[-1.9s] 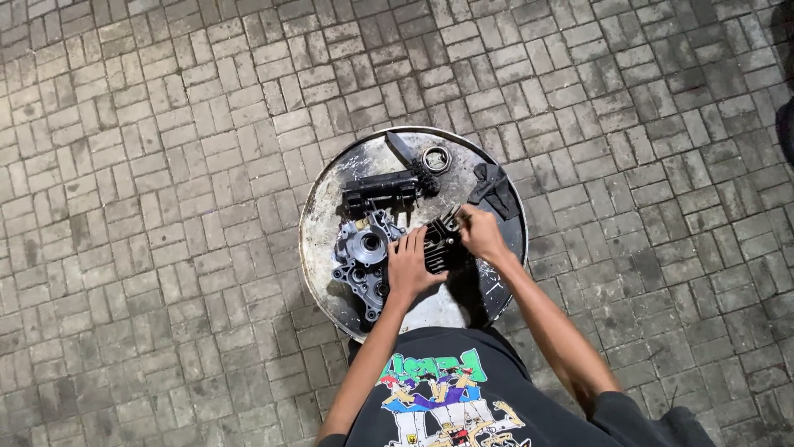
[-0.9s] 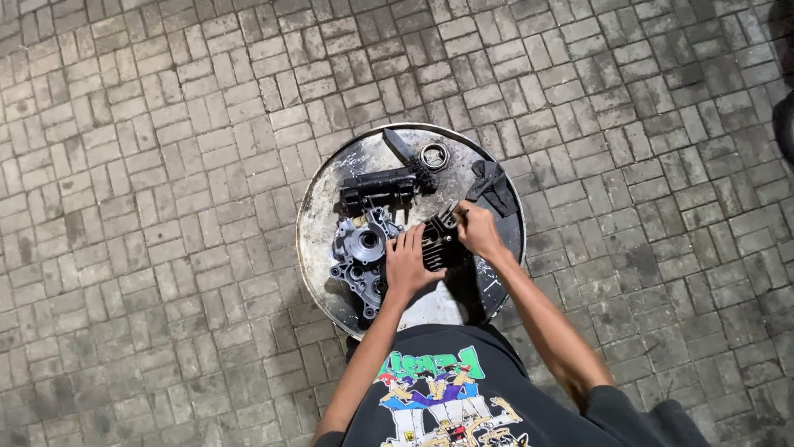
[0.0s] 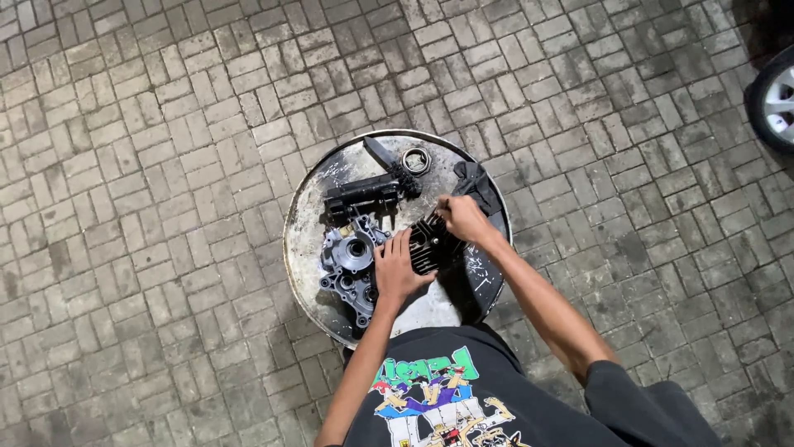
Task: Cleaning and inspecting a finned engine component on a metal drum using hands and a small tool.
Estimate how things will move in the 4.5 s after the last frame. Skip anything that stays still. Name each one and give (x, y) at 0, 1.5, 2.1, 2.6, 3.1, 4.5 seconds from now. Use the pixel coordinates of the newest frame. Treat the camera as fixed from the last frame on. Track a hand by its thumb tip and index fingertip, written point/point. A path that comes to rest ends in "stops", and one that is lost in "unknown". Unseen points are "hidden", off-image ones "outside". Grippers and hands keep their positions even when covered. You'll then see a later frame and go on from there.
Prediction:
small thin metal tool: (440, 209) (438, 216) (441, 223) (445, 216) (443, 220) (471, 247)
right hand: (440, 216)/(442, 215) (439, 218)/(439, 220) (439, 222)/(436, 222) (447, 216)/(441, 216) (442, 223)/(437, 222) (461, 243)/(460, 240)

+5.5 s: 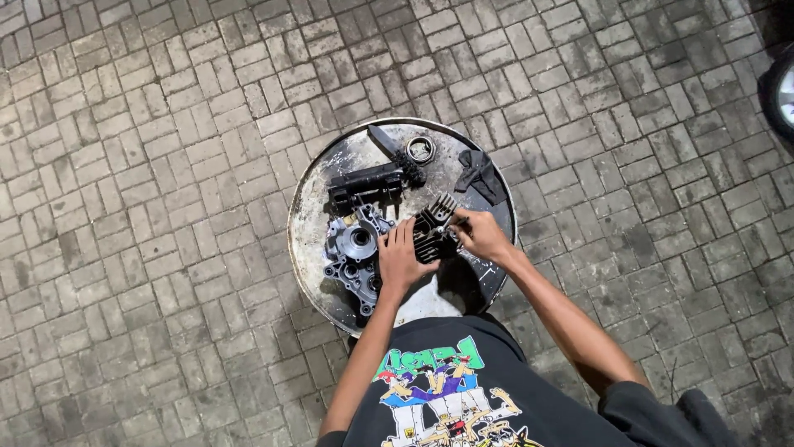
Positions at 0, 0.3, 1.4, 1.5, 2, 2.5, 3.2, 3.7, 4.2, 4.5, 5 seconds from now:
small thin metal tool: (457, 222) (463, 217) (457, 234) (457, 229) (452, 234) (453, 232) (458, 241) (458, 245) (456, 242) (460, 247) (463, 244)
right hand: (453, 230)/(452, 228) (456, 221)/(456, 221) (455, 236)/(455, 237) (456, 235)/(454, 235) (453, 242)/(452, 240) (448, 233)/(450, 233) (453, 245)/(455, 244) (455, 254)/(457, 251) (453, 246)/(456, 245) (458, 257)/(460, 255) (455, 243)/(458, 244)

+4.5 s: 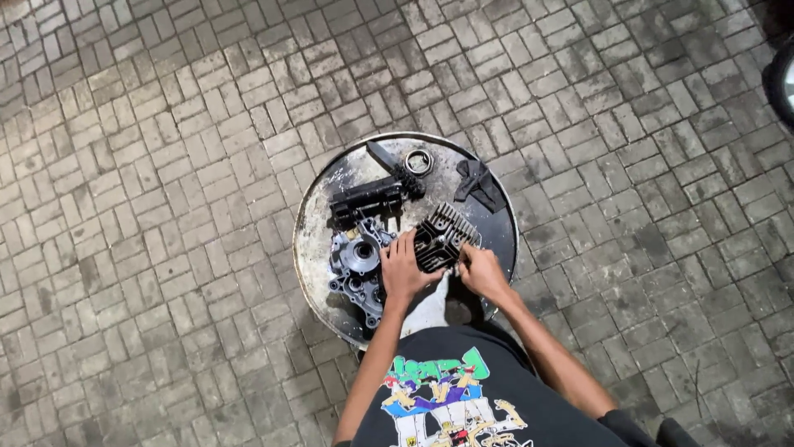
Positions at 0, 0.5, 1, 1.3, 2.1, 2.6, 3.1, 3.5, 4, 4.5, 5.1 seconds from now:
small thin metal tool: (462, 256) (464, 252) (473, 259) (470, 258) (466, 249) (466, 257) (467, 260) (466, 262) (469, 263) (468, 264) (482, 259)
right hand: (461, 266)/(463, 264) (456, 252)/(458, 253) (468, 259)/(469, 262) (463, 258)/(465, 260) (456, 245)/(456, 243) (460, 259)/(462, 258) (464, 268)/(466, 267) (467, 270)/(469, 271) (470, 276)/(471, 273) (472, 277)/(473, 274) (484, 272)/(491, 271)

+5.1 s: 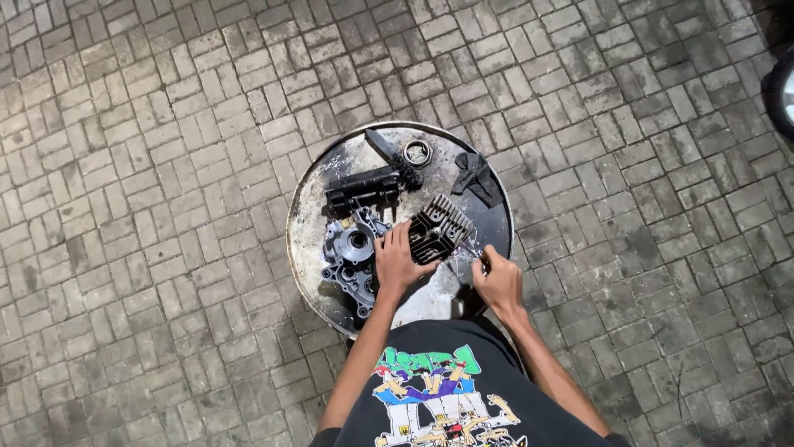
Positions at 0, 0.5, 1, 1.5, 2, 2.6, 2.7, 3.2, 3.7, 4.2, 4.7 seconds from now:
small thin metal tool: (475, 253) (456, 254) (460, 256) (478, 262) (475, 254) (466, 258) (456, 267) (464, 266) (464, 262) (473, 256) (474, 250)
right hand: (477, 266)/(483, 266) (459, 262)/(458, 260) (470, 267)/(463, 265) (480, 270)/(481, 271) (475, 263)/(476, 251) (468, 269)/(468, 262) (461, 274)/(461, 267) (464, 271)/(464, 262) (469, 269)/(468, 262) (475, 262)/(476, 255) (478, 260)/(475, 251)

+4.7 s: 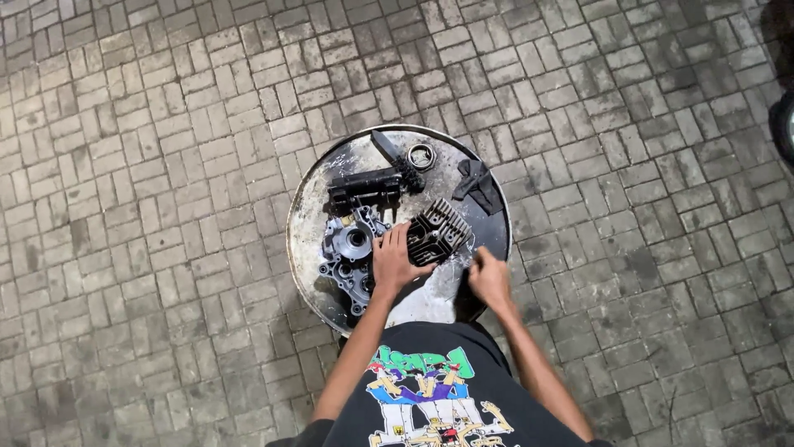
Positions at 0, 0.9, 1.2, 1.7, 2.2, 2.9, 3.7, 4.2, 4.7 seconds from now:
small thin metal tool: (471, 256) (472, 260) (471, 263) (471, 256) (476, 239) (494, 249) (487, 255) (467, 232) (443, 220)
left hand: (433, 268)/(409, 223) (431, 265)/(410, 221) (431, 264)/(409, 222) (429, 268)/(409, 222) (421, 268)/(422, 217) (451, 239)/(445, 239) (444, 246)/(439, 241) (451, 272)/(415, 220) (427, 275)/(416, 222)
right hand: (474, 265)/(472, 257) (472, 270)/(472, 260) (472, 272)/(471, 267) (469, 262)/(472, 261) (481, 243)/(482, 245) (501, 258)/(501, 260) (494, 261)/(494, 259) (469, 234)/(470, 231) (448, 231)/(452, 230)

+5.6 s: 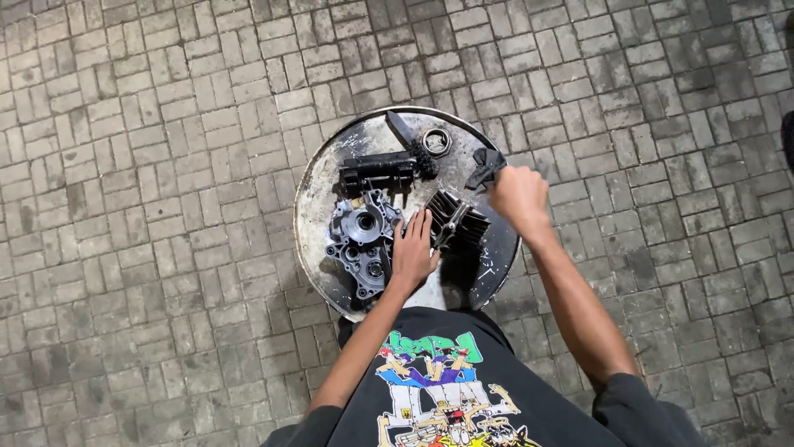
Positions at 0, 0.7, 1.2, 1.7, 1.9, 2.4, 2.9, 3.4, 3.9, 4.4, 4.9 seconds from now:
small thin metal tool: hidden (467, 205) (485, 204) (504, 204) (498, 207) (480, 227) (466, 247) (468, 226) stops
left hand: (438, 251)/(431, 210) (463, 255)/(429, 205) (468, 254)/(428, 205) (470, 253)/(429, 205) (470, 252)/(430, 204) (464, 256)/(428, 205) stops
right hand: (494, 187)/(506, 191) (472, 210)/(471, 210) (493, 176)/(493, 179) (505, 201)/(507, 195) (503, 202)/(497, 200) (475, 223)/(474, 220) (461, 244)/(460, 241) (461, 225)/(459, 224) stops

